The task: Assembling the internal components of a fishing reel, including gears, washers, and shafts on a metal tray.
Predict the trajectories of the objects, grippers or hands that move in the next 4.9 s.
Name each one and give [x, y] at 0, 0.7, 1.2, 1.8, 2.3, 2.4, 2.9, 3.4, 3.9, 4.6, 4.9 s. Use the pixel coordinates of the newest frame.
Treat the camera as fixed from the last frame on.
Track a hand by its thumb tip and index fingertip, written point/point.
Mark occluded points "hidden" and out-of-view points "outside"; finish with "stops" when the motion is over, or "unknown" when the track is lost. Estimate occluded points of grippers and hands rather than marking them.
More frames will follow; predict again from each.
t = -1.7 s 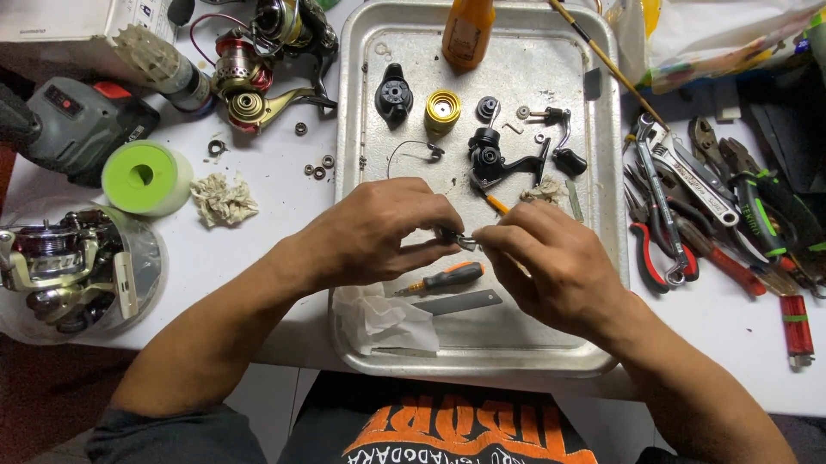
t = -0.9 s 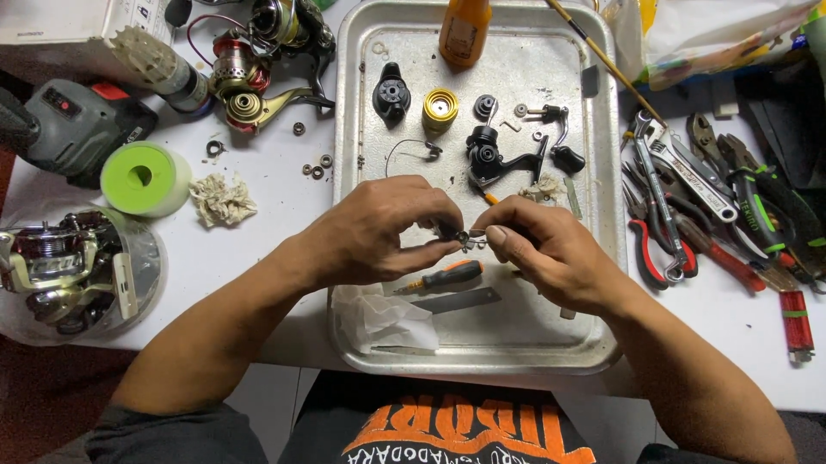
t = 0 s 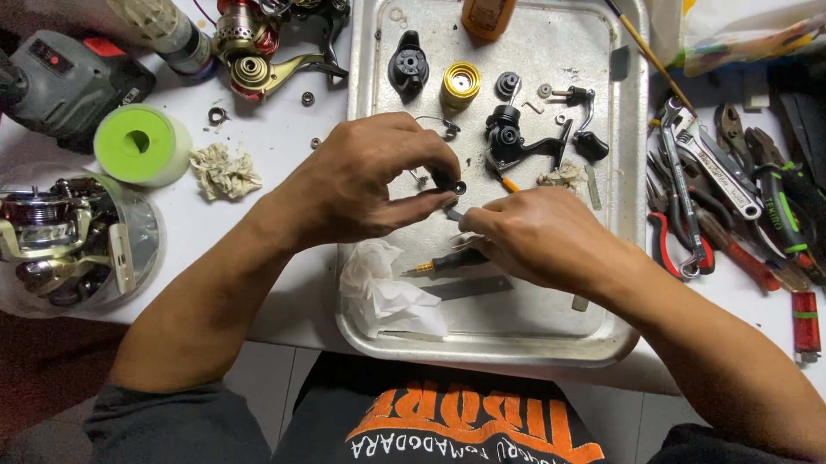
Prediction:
black plastic bail arm lever: [450, 186] [453, 196] [430, 159] [407, 162] [453, 200] [459, 210] [467, 229] [471, 224] [469, 193] [476, 187] [486, 199]
small crumpled dirty tissue: [563, 177] [563, 177] [563, 177] [563, 177] [563, 177] [563, 177] [563, 177] [563, 177] [563, 177] [605, 148] [583, 170]
metal tweezers: [470, 241] [460, 217] [457, 173] [476, 161] [462, 270] [472, 271] stops
left hand: [452, 197]/[454, 179] [451, 209]/[454, 186] [434, 170]/[432, 149] [410, 178]/[408, 154] [458, 214]/[450, 199] [463, 225]/[455, 209] [477, 239]/[469, 226] [475, 238]/[474, 218] [470, 206]/[470, 186] [474, 200]/[471, 180] [483, 211]/[486, 187]
right hand: [483, 233]/[492, 239] [482, 240]/[482, 236] [464, 169]/[477, 185] [486, 174]/[490, 152] [458, 269]/[460, 252] [457, 274]/[459, 255] [484, 238]/[481, 224] [489, 232]/[485, 217] [576, 177]/[588, 150] [605, 158]/[619, 148] [585, 185]/[598, 160]

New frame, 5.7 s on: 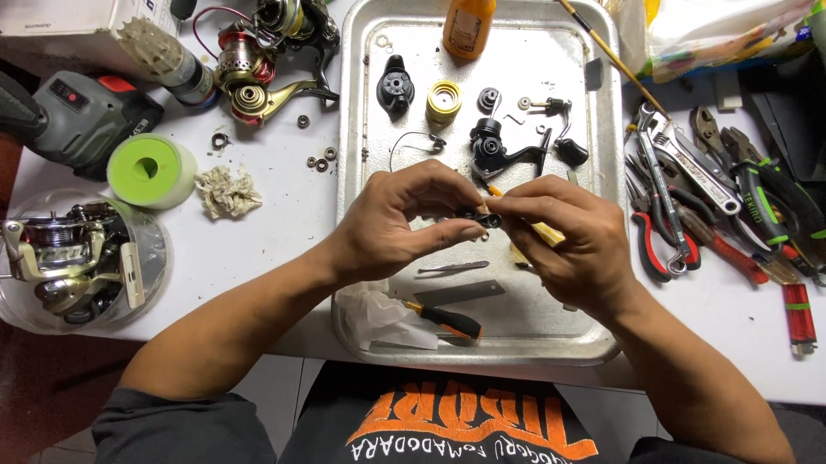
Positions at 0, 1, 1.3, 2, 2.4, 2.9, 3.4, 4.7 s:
black plastic bail arm lever: [481, 218] [484, 212] [485, 216] [482, 219] [484, 218] [483, 225] [483, 225] [493, 251]
small crumpled dirty tissue: hidden [513, 215] [501, 212] [499, 208] [519, 208] [499, 222] [508, 214] [512, 239]
left hand: [476, 235]/[482, 203] [489, 230]/[502, 199] [485, 222]/[491, 206] [483, 214]/[487, 201] [486, 220]/[487, 214] [483, 223]/[483, 187] [482, 218]/[484, 192] [483, 245]/[482, 234]
right hand: [501, 216]/[490, 204] [504, 215]/[511, 201] [504, 216]/[502, 212] [499, 215]/[501, 209] [499, 214]/[504, 199] [498, 217]/[494, 222] [496, 217]/[502, 206] [497, 227]/[496, 233]

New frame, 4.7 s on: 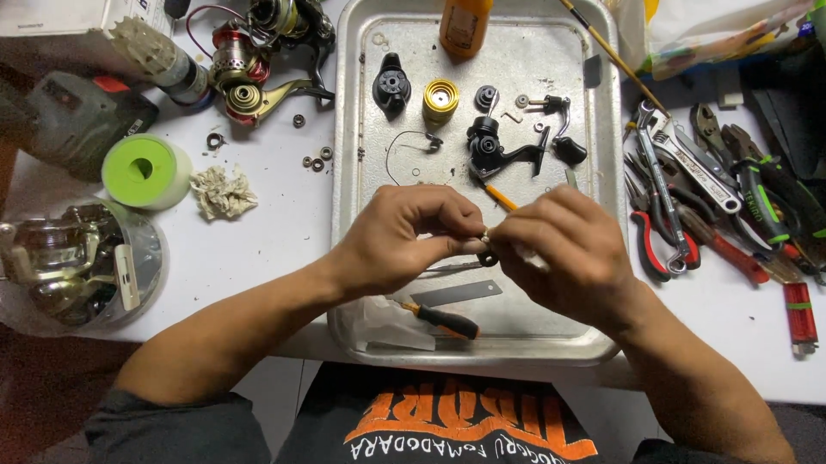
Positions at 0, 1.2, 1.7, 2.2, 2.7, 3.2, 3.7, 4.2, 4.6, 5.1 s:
black plastic bail arm lever: [487, 253] [463, 213] [469, 225] [472, 229] [475, 244] [476, 239] [479, 242] [478, 238] [466, 217] [469, 220]
small crumpled dirty tissue: [503, 242] [518, 207] [573, 173] [556, 190] hidden hidden hidden hidden [559, 200] [571, 187]
left hand: [477, 246]/[475, 236] [459, 208]/[464, 178] [462, 220]/[468, 181] [466, 222]/[481, 199] [479, 246]/[486, 212] [481, 250]/[497, 201] [480, 250]/[485, 233] [478, 244]/[484, 234] [471, 228]/[472, 215] [470, 228]/[473, 215]
right hand: [490, 229]/[489, 235] [519, 209]/[513, 203] [565, 181]/[570, 168] [559, 195]/[563, 182] [490, 247]/[489, 230] [489, 249]/[489, 232] [488, 246]/[490, 237] [487, 239]/[490, 233] [590, 180]/[605, 173] [577, 210]/[582, 198]

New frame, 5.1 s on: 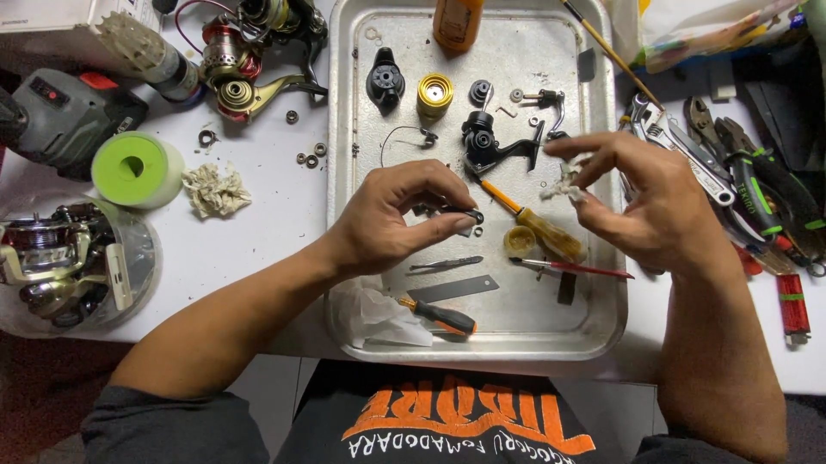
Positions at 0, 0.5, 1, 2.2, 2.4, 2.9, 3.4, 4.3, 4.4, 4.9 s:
black plastic bail arm lever: [466, 214] [485, 261] [481, 260] [475, 234] [475, 236] [472, 221] [479, 216] [473, 216] [473, 213] [476, 223]
small crumpled dirty tissue: [568, 180] [517, 233] [517, 224] [510, 237] [498, 237] [491, 212] [498, 212] [494, 237] [490, 229] [496, 225]
left hand: [467, 222]/[470, 209] [488, 271]/[494, 256] [482, 272]/[490, 258] [475, 244]/[487, 232] [481, 246]/[496, 236] [474, 227]/[488, 220] [476, 224]/[490, 189] [474, 226]/[486, 193] [476, 227]/[483, 185] [477, 234]/[486, 204]
right hand: [574, 204]/[579, 192] [519, 230]/[505, 217] [527, 221]/[522, 207] [510, 241]/[506, 239] [504, 232]/[497, 239] [499, 215]/[487, 220] [503, 213]/[492, 227] [496, 225]/[493, 220] [486, 224]/[489, 217] [491, 224]/[490, 227]

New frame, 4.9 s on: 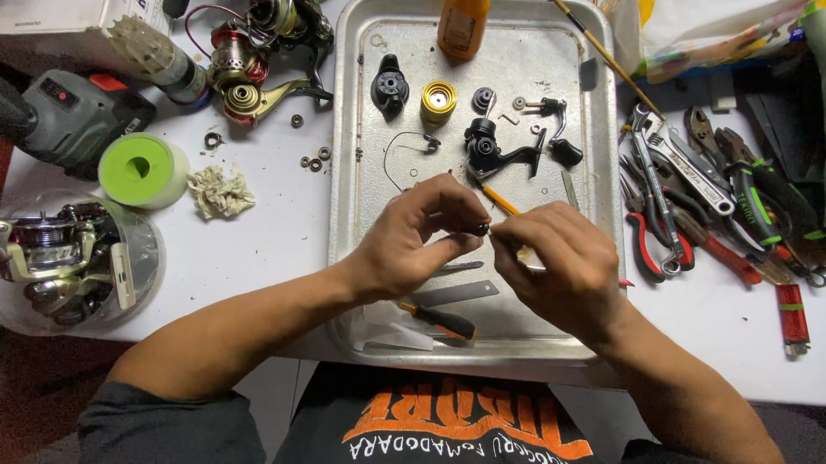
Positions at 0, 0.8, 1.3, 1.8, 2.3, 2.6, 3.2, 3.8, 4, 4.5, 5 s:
black plastic bail arm lever: [476, 228] [475, 229] [471, 219] [466, 209] [462, 198] [467, 202] [469, 201] [427, 128] [412, 118] hidden hidden
small crumpled dirty tissue: [496, 231] [492, 236] [489, 239] [504, 271] [522, 223] [522, 223] [564, 191] stops
left hand: [478, 239]/[486, 209] [480, 238]/[479, 195] [480, 239]/[491, 230] [472, 245]/[490, 240] [457, 196]/[451, 150] [460, 201]/[457, 157] [460, 205]/[461, 164] [424, 155]/[409, 95] [418, 148]/[420, 108] [400, 164]/[419, 134] [388, 188]/[403, 149]
right hand: [492, 229]/[490, 232] [491, 225]/[493, 233] [485, 238]/[488, 240] [489, 255]/[487, 253] [519, 213]/[516, 205] [525, 206]/[519, 201] [566, 179]/[565, 172] [575, 155]/[568, 157] [566, 152]/[560, 155] [565, 147]/[559, 151] [582, 147]/[579, 146]

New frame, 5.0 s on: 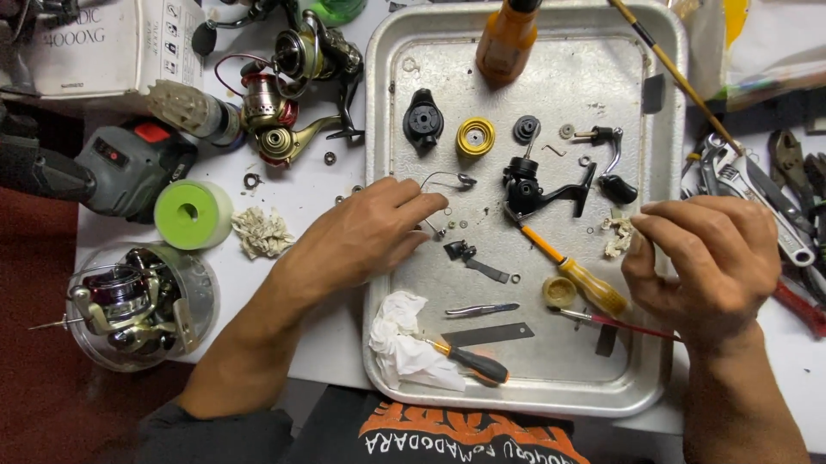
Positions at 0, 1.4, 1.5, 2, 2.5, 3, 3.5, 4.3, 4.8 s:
black plastic bail arm lever: hidden [420, 254] [419, 253] [403, 250] [400, 252] [396, 259] stops
small black reel fitting: [460, 251] [460, 251] [460, 251] [460, 251] [456, 255] [513, 306] [522, 319] [519, 299] [516, 301]
left hand: [424, 242]/[440, 206] [414, 267]/[423, 251] [413, 267]/[415, 256] [397, 259]/[401, 252] [395, 253]/[402, 237] [504, 333]/[508, 316] [511, 341]/[506, 327] [508, 309]/[510, 304] [515, 326]/[521, 304]
right hand: [638, 227]/[636, 220] [635, 242]/[628, 238] [631, 242]/[624, 235] [485, 281]/[500, 259] [472, 265]/[473, 249] [516, 318]/[504, 291] [518, 340]/[507, 316] [519, 314]/[521, 295] [527, 310]/[525, 306]

